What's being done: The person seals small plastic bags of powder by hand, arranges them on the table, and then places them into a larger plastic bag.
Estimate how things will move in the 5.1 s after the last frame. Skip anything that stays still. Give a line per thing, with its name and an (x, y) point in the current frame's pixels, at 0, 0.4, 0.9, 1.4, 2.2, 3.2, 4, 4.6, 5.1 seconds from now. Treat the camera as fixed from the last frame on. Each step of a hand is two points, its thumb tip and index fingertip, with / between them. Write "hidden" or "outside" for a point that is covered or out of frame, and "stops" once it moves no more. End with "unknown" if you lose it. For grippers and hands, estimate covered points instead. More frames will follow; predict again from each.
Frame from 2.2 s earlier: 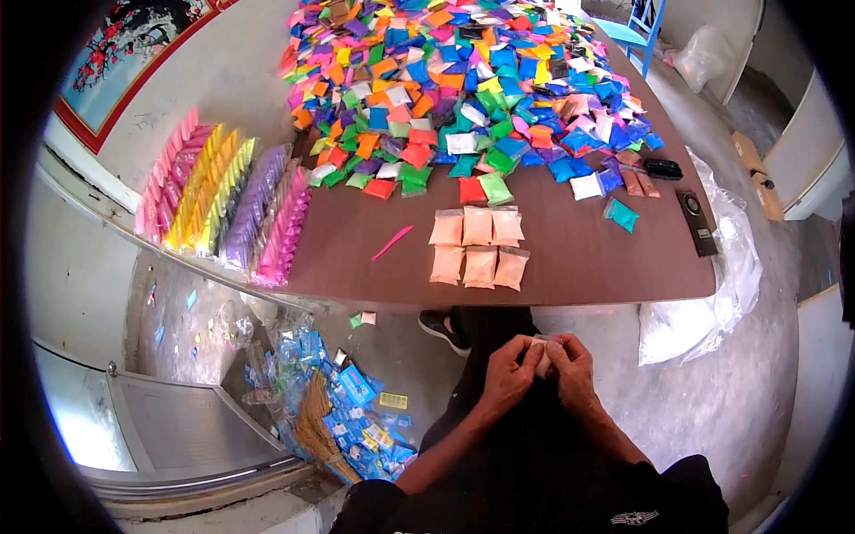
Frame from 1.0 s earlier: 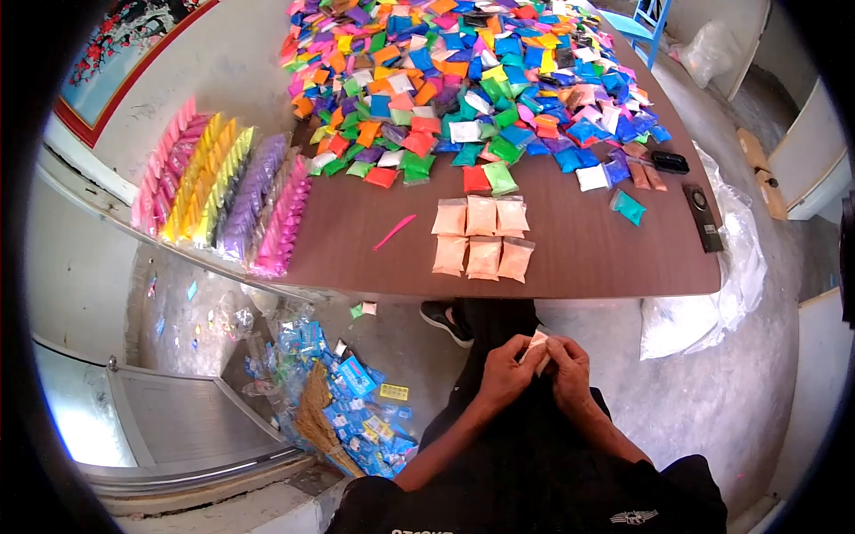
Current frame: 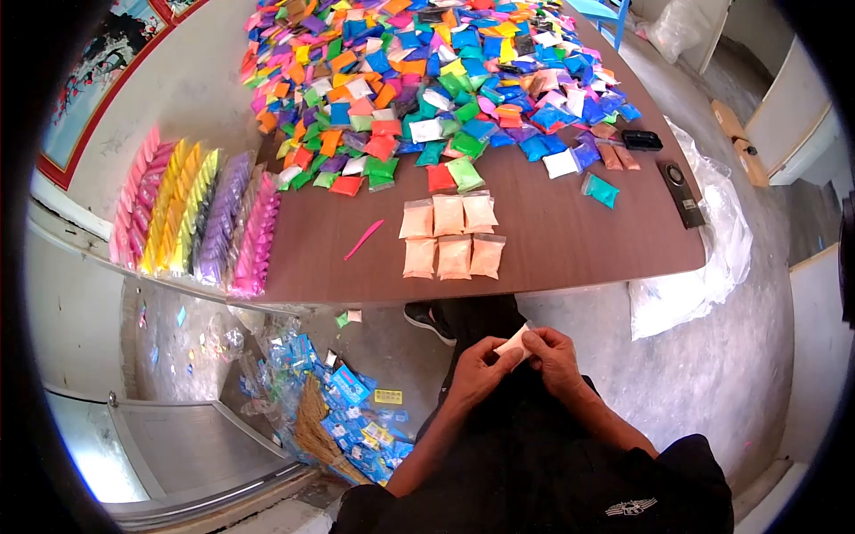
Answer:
small clear bag of peach powder: (516, 344) (516, 347) (515, 344) (513, 346) (508, 350) (507, 353) (495, 350) stops
left hand: (515, 349)/(514, 350) (512, 349)/(513, 350) (514, 351)/(513, 353) (513, 348)/(513, 349) (506, 348)/(506, 345) (510, 350)/(510, 347) (490, 346)/(494, 346) (481, 341)/(485, 342) (488, 339)/(489, 340)
right hand: (527, 336)/(519, 340) (528, 335)/(520, 339) (528, 335)/(520, 338) (524, 340)/(518, 341) (518, 344)/(512, 341) (519, 340)/(512, 342) (505, 345)/(502, 338) stops

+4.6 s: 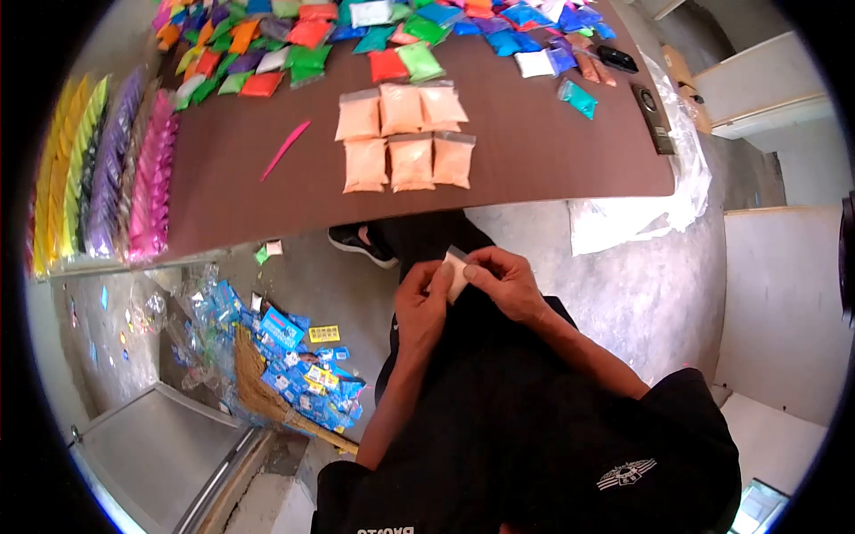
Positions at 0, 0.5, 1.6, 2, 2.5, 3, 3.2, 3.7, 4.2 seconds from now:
small clear bag of peach powder: (457, 274) (464, 277) (484, 273) (486, 266) (484, 260) (483, 258) (480, 261) (471, 271) (474, 283)
left hand: (449, 268)/(451, 268) (461, 266)/(460, 266) (483, 272)/(478, 265) (483, 276)/(478, 268) (485, 276)/(480, 273) (483, 276)/(479, 271) (482, 277)/(475, 272) (472, 273)/(464, 270) (471, 277)/(465, 269)
right hand: (468, 271)/(465, 264) (476, 274)/(471, 269) (494, 263)/(486, 258) (499, 259)/(489, 253) (494, 259)/(483, 256) (492, 264)/(482, 252) (491, 263)/(480, 255) (486, 272)/(473, 260) (479, 283)/(471, 266)

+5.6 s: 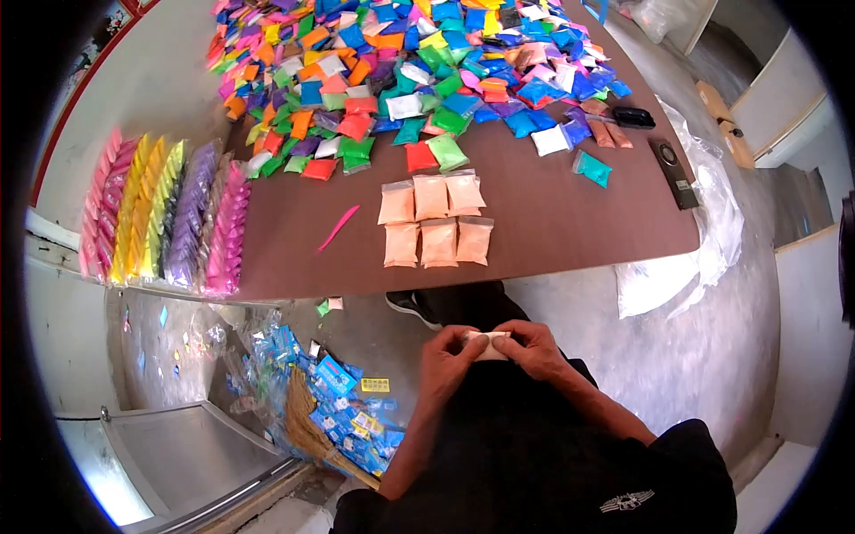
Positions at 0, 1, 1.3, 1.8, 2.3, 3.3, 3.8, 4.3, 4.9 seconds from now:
small clear bag of peach powder: (489, 344) (490, 337) (490, 337) (491, 343) (491, 344) (493, 340) (495, 334) stops
right hand: (496, 343)/(491, 337) (497, 338)/(490, 332) (498, 338)/(493, 330) (498, 342)/(493, 334) (499, 344)/(494, 336) (505, 333)/(498, 329) (505, 332)/(499, 328) (505, 329)/(498, 327) (507, 328)/(500, 320)

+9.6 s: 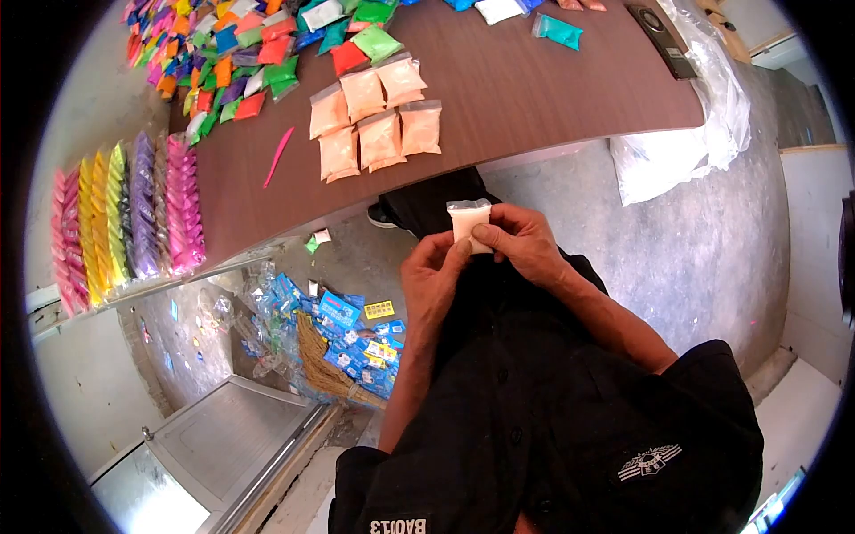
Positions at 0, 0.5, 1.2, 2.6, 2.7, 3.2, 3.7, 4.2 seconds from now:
small clear bag of peach powder: (470, 226) (462, 237) (453, 258) (426, 285) (424, 285) (473, 255) (480, 252) (464, 248)
left hand: (463, 242)/(461, 235) (449, 237)/(452, 233) (443, 262)/(439, 256) (418, 288)/(414, 277) (414, 286)/(416, 280) (477, 265)/(470, 253) (482, 271)/(473, 254) (465, 267)/(459, 251)
right hand: (479, 230)/(472, 221) (475, 244)/(467, 228) (464, 258)/(453, 249) (438, 281)/(431, 269) (438, 282)/(431, 270) (491, 252)/(482, 239) (493, 255)/(481, 244) (477, 246)/(466, 237)

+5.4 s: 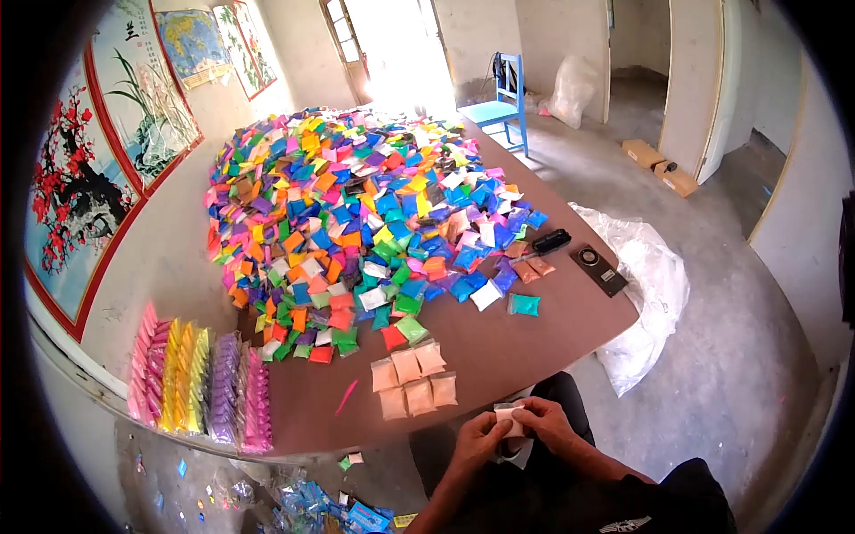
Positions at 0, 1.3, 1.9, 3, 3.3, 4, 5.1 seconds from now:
small clear bag of peach powder: (509, 419) (498, 414) (508, 367) (502, 353) stops
pink plastic sculpting knife: (346, 395) (346, 395) (346, 395) (345, 389) (346, 388) (374, 355) (492, 347)
left hand: (509, 421)/(509, 420) (493, 420)/(496, 418) (384, 405)/(383, 404) (345, 391)/(341, 391) (344, 390)/(339, 392) (376, 364)/(376, 356) (493, 346)/(491, 345)
right hand: (518, 410)/(515, 408) (505, 405)/(501, 404) (510, 358)/(509, 351) (503, 360)/(504, 350) (503, 362)/(504, 351) (501, 366)/(503, 356) (508, 361)/(510, 356)

